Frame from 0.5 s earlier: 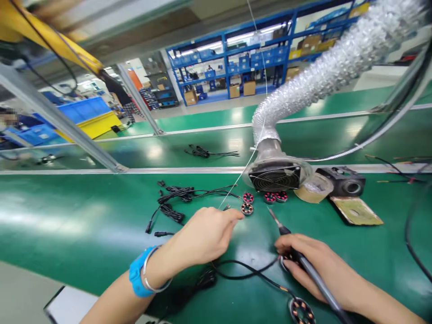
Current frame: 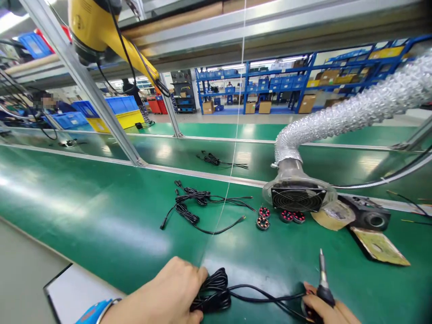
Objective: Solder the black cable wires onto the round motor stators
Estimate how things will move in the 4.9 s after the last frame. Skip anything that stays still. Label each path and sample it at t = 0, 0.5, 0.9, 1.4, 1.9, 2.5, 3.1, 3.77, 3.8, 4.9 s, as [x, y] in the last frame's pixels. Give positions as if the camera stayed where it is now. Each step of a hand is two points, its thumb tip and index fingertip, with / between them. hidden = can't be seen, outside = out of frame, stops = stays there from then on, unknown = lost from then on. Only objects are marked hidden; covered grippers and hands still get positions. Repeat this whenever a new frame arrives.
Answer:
gray soldering iron: [301, 266] [277, 246] [237, 137] [248, 149] [274, 171] [343, 281] [330, 282] [326, 295] [327, 295] [323, 297]
bundled black cable: [211, 293] [166, 232] [195, 136] [210, 148] stops
small round motor stator: [287, 263] [270, 243] [260, 214] [249, 183] [241, 159] stops
copper-wound motor stator: [263, 223] [263, 223] [263, 223] [263, 223] [263, 223] [262, 222] [299, 264] [299, 283] [300, 282] [296, 284]
pink-wound motor stator: [264, 212] [264, 212] [264, 212] [264, 212] [264, 212] [264, 211] [299, 247] stops
bundled black cable: [213, 160] [213, 160] [208, 161] [201, 163] hidden hidden [193, 265] [208, 260] stops
bundled black cable: [208, 157] [208, 157] [204, 158] [198, 159] hidden hidden [190, 254] [203, 248] stops
thin solder wire: [233, 162] [211, 162] hidden hidden hidden [260, 169] [266, 160] [255, 176] [256, 175] [263, 170]
left hand: [198, 317]/[200, 293] [157, 241]/[164, 239] [201, 150]/[199, 146] [209, 159]/[208, 157] [165, 141]/[166, 140] [260, 216]/[261, 215] [287, 247]/[287, 263] [290, 270]/[283, 281] [290, 269]/[282, 280] [296, 268]/[286, 276]

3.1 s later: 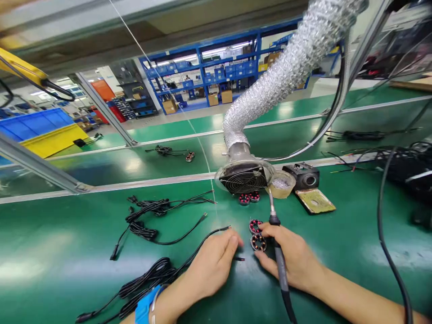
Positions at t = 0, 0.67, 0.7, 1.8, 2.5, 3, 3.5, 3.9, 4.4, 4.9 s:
gray soldering iron: [279, 252] [275, 266] [276, 265] [274, 269] [272, 269] [272, 269] [273, 267] [279, 261] [279, 261] [291, 255]
copper-wound motor stator: [259, 242] [259, 261] [260, 259] [258, 263] [255, 261] [256, 263] [258, 259] [265, 251] [265, 251] hidden
bundled black cable: [150, 290] [157, 281] [157, 281] [157, 281] [157, 281] [157, 281] [157, 281] [157, 281] [157, 281] [172, 278]
bundled black cable: [147, 277] [151, 268] stops
thin solder wire: [203, 153] [195, 171] [196, 171] [199, 164] [190, 162] [189, 163] [208, 161] [201, 166] [196, 162] [198, 156]
left hand: [237, 235]/[243, 248] [247, 253]/[241, 267] [246, 253]/[240, 267] [251, 250]/[243, 261] [247, 267]/[242, 274] [251, 251]/[244, 262] [234, 229]/[229, 239] [207, 236]/[205, 238] [194, 239]/[184, 245] [239, 258]/[236, 267]
right hand: [262, 249]/[260, 236] [266, 266]/[255, 254] [266, 265]/[256, 253] [268, 268]/[255, 254] [264, 266]/[254, 253] [265, 266]/[253, 254] [268, 264]/[253, 251] [270, 259]/[256, 242] [269, 259]/[257, 240] [272, 249]/[269, 240]

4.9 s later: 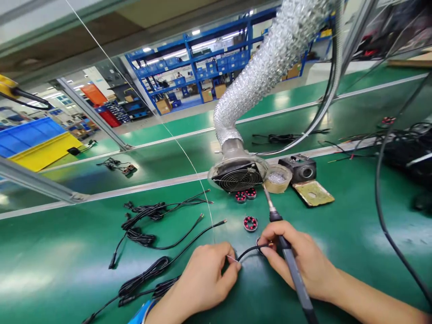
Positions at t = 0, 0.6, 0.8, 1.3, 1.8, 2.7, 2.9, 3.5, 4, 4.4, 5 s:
gray soldering iron: [288, 254] [281, 252] [280, 247] [279, 249] [276, 248] [306, 252] [334, 245] [284, 250] [320, 235] [316, 233] [316, 238]
bundled black cable: [166, 288] [155, 290] [158, 288] [167, 283] [168, 281] [169, 284] [169, 284] [170, 281] stops
thin solder wire: [188, 157] [181, 156] [183, 157] [189, 159] [191, 159] [193, 163] [192, 165] [199, 168] [197, 170] stops
left hand: [236, 260]/[234, 269] [252, 239]/[249, 257] [253, 239]/[252, 256] [247, 237]/[246, 254] [250, 245]/[249, 257] [249, 237]/[247, 247] [248, 237]/[246, 247] [248, 242]/[247, 252] stops
right hand: [268, 248]/[264, 240] [261, 248]/[258, 238] [260, 245]/[258, 235] [257, 247]/[257, 233] [258, 240]/[255, 234] [280, 233]/[269, 216] [299, 234]/[283, 215] [260, 240]/[250, 235] [289, 235]/[276, 226] [289, 234]/[280, 232] [288, 239]/[279, 239]

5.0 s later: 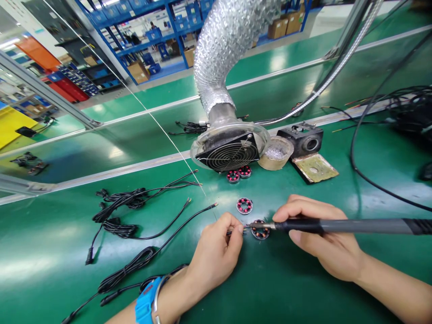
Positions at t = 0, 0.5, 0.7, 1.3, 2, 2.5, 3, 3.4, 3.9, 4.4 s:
gray soldering iron: [327, 226] [332, 244] [333, 244] [284, 247] [280, 251] [280, 245] [321, 251] [335, 254] [335, 262] [336, 258]
thin solder wire: [178, 150] [178, 150] [178, 150] [169, 150] [153, 151] [153, 153] [152, 153] [155, 156] stops
right hand: [290, 226]/[280, 227] [295, 240]/[279, 238] [296, 239]/[279, 236] [260, 229]/[244, 224] [260, 235]/[244, 232] [259, 230]/[244, 225] [285, 240]/[264, 223] [299, 252]/[284, 248] [300, 254]/[284, 252] [297, 245]/[279, 227]

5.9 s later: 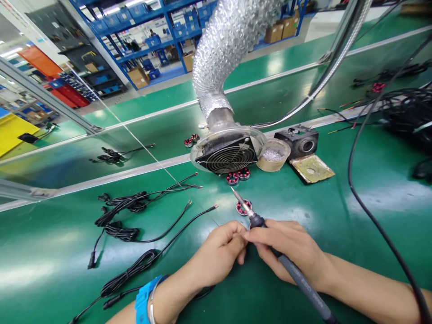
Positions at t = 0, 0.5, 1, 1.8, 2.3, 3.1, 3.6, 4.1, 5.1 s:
gray soldering iron: [280, 257] [284, 247] [284, 243] [333, 249] [335, 259] [338, 249] [326, 187] [276, 243] [277, 253]
copper-wound motor stator: hidden hidden [252, 227] [256, 225] [256, 225] [256, 225] [256, 225] [254, 227] [269, 268]
bundled black cable: [155, 284] [156, 285] [155, 284] [156, 284] [156, 285] [158, 284] [151, 287] [144, 290] [165, 287]
thin solder wire: [153, 156] [155, 158] [152, 156] [153, 158] [154, 159] [150, 153] [136, 142] [156, 145] [170, 143]
left hand: [248, 232]/[244, 248] [245, 231]/[244, 244] [243, 228]/[242, 241] [243, 230]/[244, 243] [245, 230]/[244, 244] [245, 231]/[244, 244] [241, 222]/[237, 237] [237, 235]/[239, 242] [247, 300]/[265, 265]
right hand: [262, 238]/[246, 236] [262, 237]/[250, 233] [263, 232]/[249, 225] [300, 247]/[285, 246] [303, 256]/[283, 251] [304, 246]/[285, 237] [300, 175]/[296, 161] [261, 237]/[252, 231] [263, 241]/[256, 247]

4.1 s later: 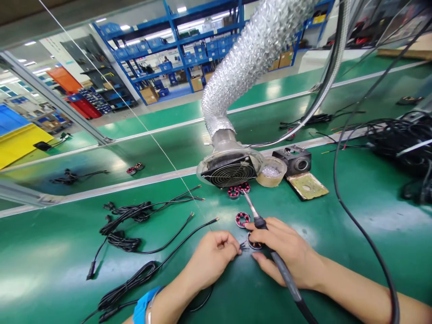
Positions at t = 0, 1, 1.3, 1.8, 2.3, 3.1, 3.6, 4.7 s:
gray soldering iron: [275, 257] [276, 267] [283, 262] [268, 252] [268, 254] [265, 258] stops
copper-wound motor stator: [254, 240] [268, 282] [274, 298] stops
pink-wound motor stator: [242, 220] [242, 220] [242, 220] [247, 242] [248, 241] [247, 244] stops
bundled black cable: [145, 302] [166, 299] [165, 294] hidden hidden hidden hidden hidden
thin solder wire: [167, 159] [179, 158] [197, 148] [177, 159] [165, 160] [196, 155] [187, 155] [168, 159]
left hand: [238, 248]/[240, 255] [247, 317]/[265, 280] [226, 226]/[232, 220] [238, 240]/[239, 248] [241, 258]/[239, 265] [234, 258]/[232, 266] [238, 242]/[234, 252] [235, 245]/[233, 252]
right hand: [261, 250]/[252, 244] [262, 255]/[256, 260] [264, 258]/[255, 250] [252, 250]/[245, 234] [256, 248]/[247, 237] [255, 252]/[245, 240] [255, 249]/[246, 241] [258, 255]/[246, 246]

